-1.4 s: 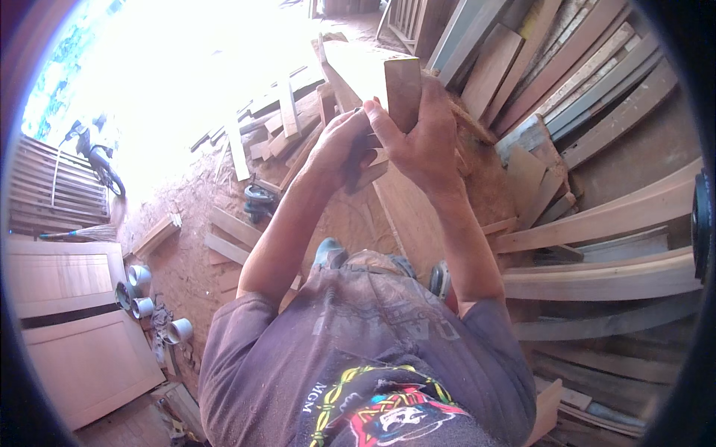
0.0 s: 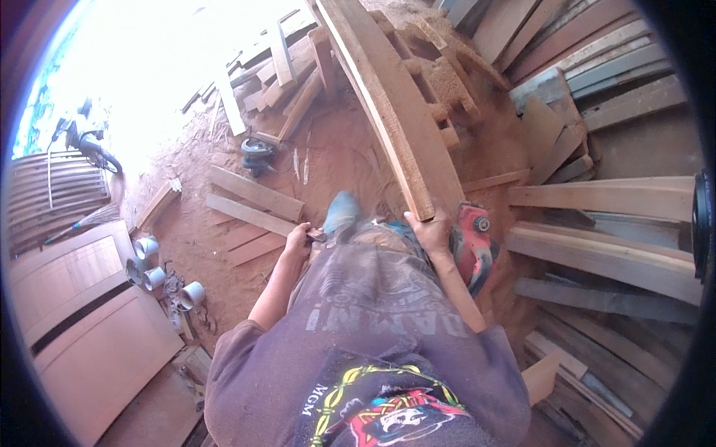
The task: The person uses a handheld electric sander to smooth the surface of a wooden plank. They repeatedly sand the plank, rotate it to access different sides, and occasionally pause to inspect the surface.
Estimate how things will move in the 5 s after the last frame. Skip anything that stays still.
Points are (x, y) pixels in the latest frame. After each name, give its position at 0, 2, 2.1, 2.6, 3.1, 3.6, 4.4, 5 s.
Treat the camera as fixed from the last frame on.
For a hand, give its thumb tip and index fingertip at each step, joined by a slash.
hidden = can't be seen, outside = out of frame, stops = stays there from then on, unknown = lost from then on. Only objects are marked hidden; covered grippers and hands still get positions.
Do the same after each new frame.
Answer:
long wooden plank: (383, 101) (393, 146) (390, 146) (395, 130) (387, 131) (380, 125) (388, 113) (388, 131)
metal try square: (315, 234) (365, 57) (358, 51) (368, 42) (331, 19) (319, 49) (425, 129) (318, 134)
left hand: (307, 218)/(313, 221) (344, 102)/(338, 95) (340, 91)/(335, 86) (341, 65)/(336, 59) (322, 38)/(321, 34) (318, 78)/(315, 74) (390, 180)/(387, 160) (325, 174)/(320, 162)
right hand: (407, 214)/(422, 196) (418, 248)/(439, 223) (420, 254)/(440, 228) (439, 272)/(461, 244) (439, 286)/(460, 257) (416, 236)/(438, 215) (398, 205)/(422, 163) (413, 212)/(432, 193)

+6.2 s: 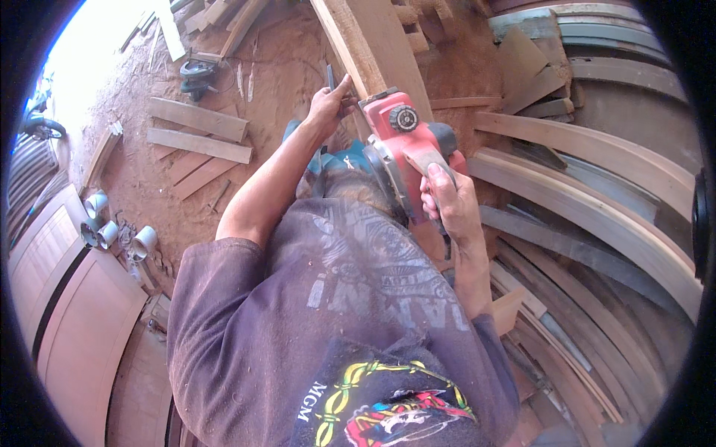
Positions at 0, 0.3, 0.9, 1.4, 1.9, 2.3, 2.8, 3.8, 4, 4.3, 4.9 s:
long wooden plank: (349, 45) (345, 34) (371, 106) (357, 45) (348, 27) outside outside (342, 13) (340, 4) outside (341, 19)
metal try square: (331, 78) (336, 82) (341, 85) (339, 78) (339, 81) (322, 49) (314, 26) (318, 21) (320, 23) (320, 26) (285, 25)
red electric planer (sander): (409, 156) (402, 132) (363, 37) (417, 170) (403, 122) (371, 51) outside outside outside hidden outside
left hand: (348, 77)/(348, 89) (351, 81)/(353, 93) (357, 88)/(358, 97) (356, 83)/(355, 94) (353, 88)/(351, 94) (337, 53)/(341, 62) (328, 29)/(336, 34) (330, 20)/(331, 34) (335, 24)/(334, 36) (337, 26)/(331, 37) (300, 23)/(299, 35)
right hand: (433, 165)/(425, 190) (430, 138)/(423, 168) outside/(363, 22) (441, 183)/(432, 205) (429, 132)/(422, 161) (403, 61)/(399, 95) outside/(361, 20) outside unknown

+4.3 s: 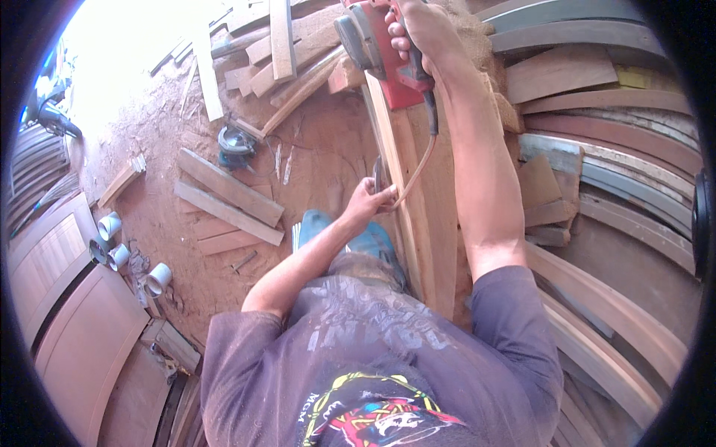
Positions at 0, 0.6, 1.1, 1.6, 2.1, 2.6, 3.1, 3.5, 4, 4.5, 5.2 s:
long wooden plank: (397, 151) (406, 209) (406, 209) (406, 209) (406, 209) (405, 204) (404, 234) (408, 230) (418, 259) (420, 269) (423, 222)
metal try square: (378, 175) (346, 163) (273, 170) (260, 168) (324, 180) (435, 274) (443, 288) (451, 305) (440, 181) (405, 57) (381, 13)
red electric planer (sander): (386, 45) (466, 118) (463, 318) (434, 328) (444, 337) stops
left hand: (395, 187)/(385, 187) (362, 170)/(357, 176) (260, 178)/(268, 177) (260, 194)/(264, 183) (313, 234)/(308, 220) (398, 295)/(400, 279) (392, 313)/(393, 294) (394, 330)/(393, 309) (379, 216)/(376, 189) (357, 98)/(354, 83) (348, 39)/(346, 30)
right hand: outside/(387, 18) (539, 108)/(485, 108) (479, 336)/(459, 335) (440, 338)/(431, 340) (441, 327)/(454, 322) (401, 296)/(420, 286) (394, 325)/(418, 312) (397, 323)/(423, 310) (401, 336)/(423, 328) (409, 350)/(432, 340) (416, 353)/(436, 340)

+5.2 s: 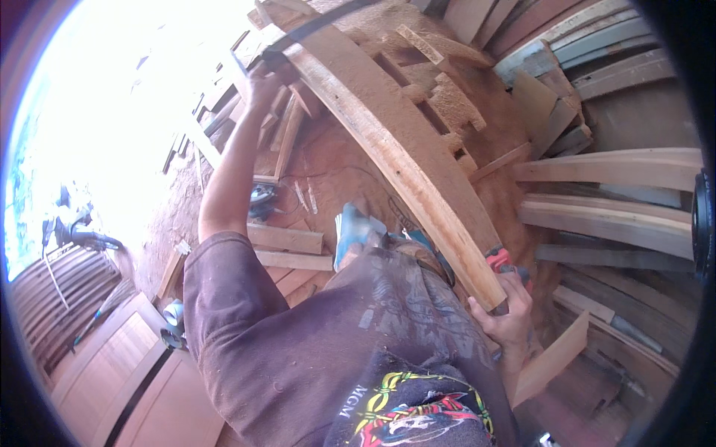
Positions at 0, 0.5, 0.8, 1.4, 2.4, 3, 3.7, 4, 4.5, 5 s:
long wooden plank: (386, 151) (376, 142) (374, 141) (402, 177) (404, 181) (422, 210) (422, 210) (422, 210) (419, 207) (412, 201)
metal try square: (296, 36) (283, 36) (285, 53) (304, 182) (448, 209) (441, 201) (381, 206) (398, 205) (401, 208) (403, 209)
red electric planer (sander): (509, 270) (509, 270) (509, 270) (509, 270) (509, 270) (498, 273) (481, 277) (481, 273) (476, 265) (468, 257)
left hand: (286, 68)/(282, 64) (279, 62)/(275, 59) (288, 78)/(282, 76) (315, 219)/(307, 213) (426, 238)/(425, 233) (422, 230)/(420, 222) (394, 206)/(394, 206) (417, 206)/(413, 207) (421, 210)/(416, 211) (424, 214)/(416, 215)
right hand: (474, 300)/(489, 276) (473, 294)/(489, 273) (454, 264)/(468, 251) (446, 248)/(457, 237) (436, 240)/(443, 220) (503, 277)/(505, 270) (503, 279)/(494, 290) (500, 272)/(492, 284) (495, 263)/(487, 272) (488, 253)/(485, 269)

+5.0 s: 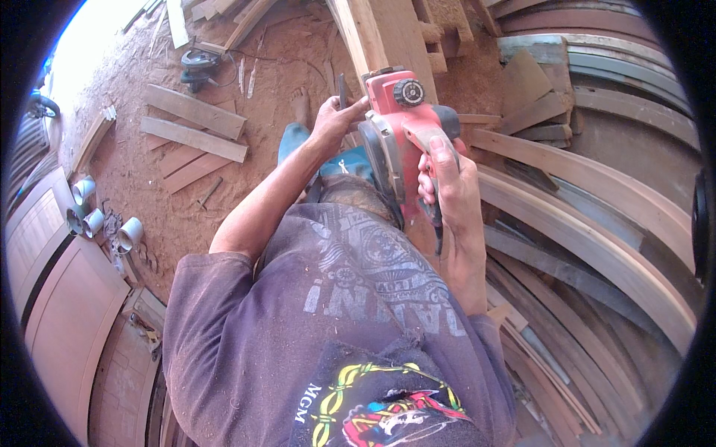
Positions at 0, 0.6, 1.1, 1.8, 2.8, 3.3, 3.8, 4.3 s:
long wooden plank: (360, 36) (350, 4) outside (377, 70) (357, 5) outside outside outside
metal try square: (342, 89) (341, 87) (338, 74) (342, 69) (356, 75) (356, 75) (358, 76) (358, 66)
red electric planer (sander): (407, 136) (395, 87) (383, 38) outside outside outside hidden hidden
left hand: (366, 100)/(356, 104) (365, 100)/(367, 98) (361, 82)/(363, 84) (363, 81)/(355, 81) (391, 102)/(358, 93) (388, 107)/(351, 91) (392, 109)/(357, 94) (396, 95)/(362, 80)
right hand: (435, 140)/(423, 167) (424, 78)/(412, 113) (411, 22)/(400, 60) outside outside unknown

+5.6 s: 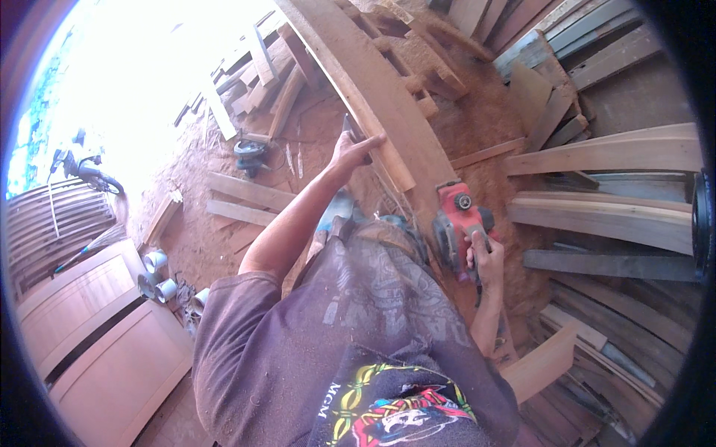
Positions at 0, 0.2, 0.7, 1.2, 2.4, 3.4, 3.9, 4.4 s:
long wooden plank: (349, 95) (349, 96) (361, 108) (348, 80) (334, 81) (337, 53) (341, 61) (358, 71)
metal try square: (352, 129) (356, 131) (269, 140) (402, 106) (337, 27) outside outside outside
left hand: (384, 136)/(371, 137) (383, 135)/(372, 140) (271, 166)/(277, 149) (367, 155)/(362, 136) (306, 70)/(302, 57) (295, 22)/(295, 17) (281, 15)/(280, 12) (280, 13)/(281, 10)
right hand: (476, 231)/(465, 241) (469, 232)/(469, 236) (393, 191)/(408, 173) (383, 174)/(402, 143) (365, 165)/(385, 149) (405, 184)/(433, 139) (420, 215)/(453, 158) (452, 227)/(493, 175)

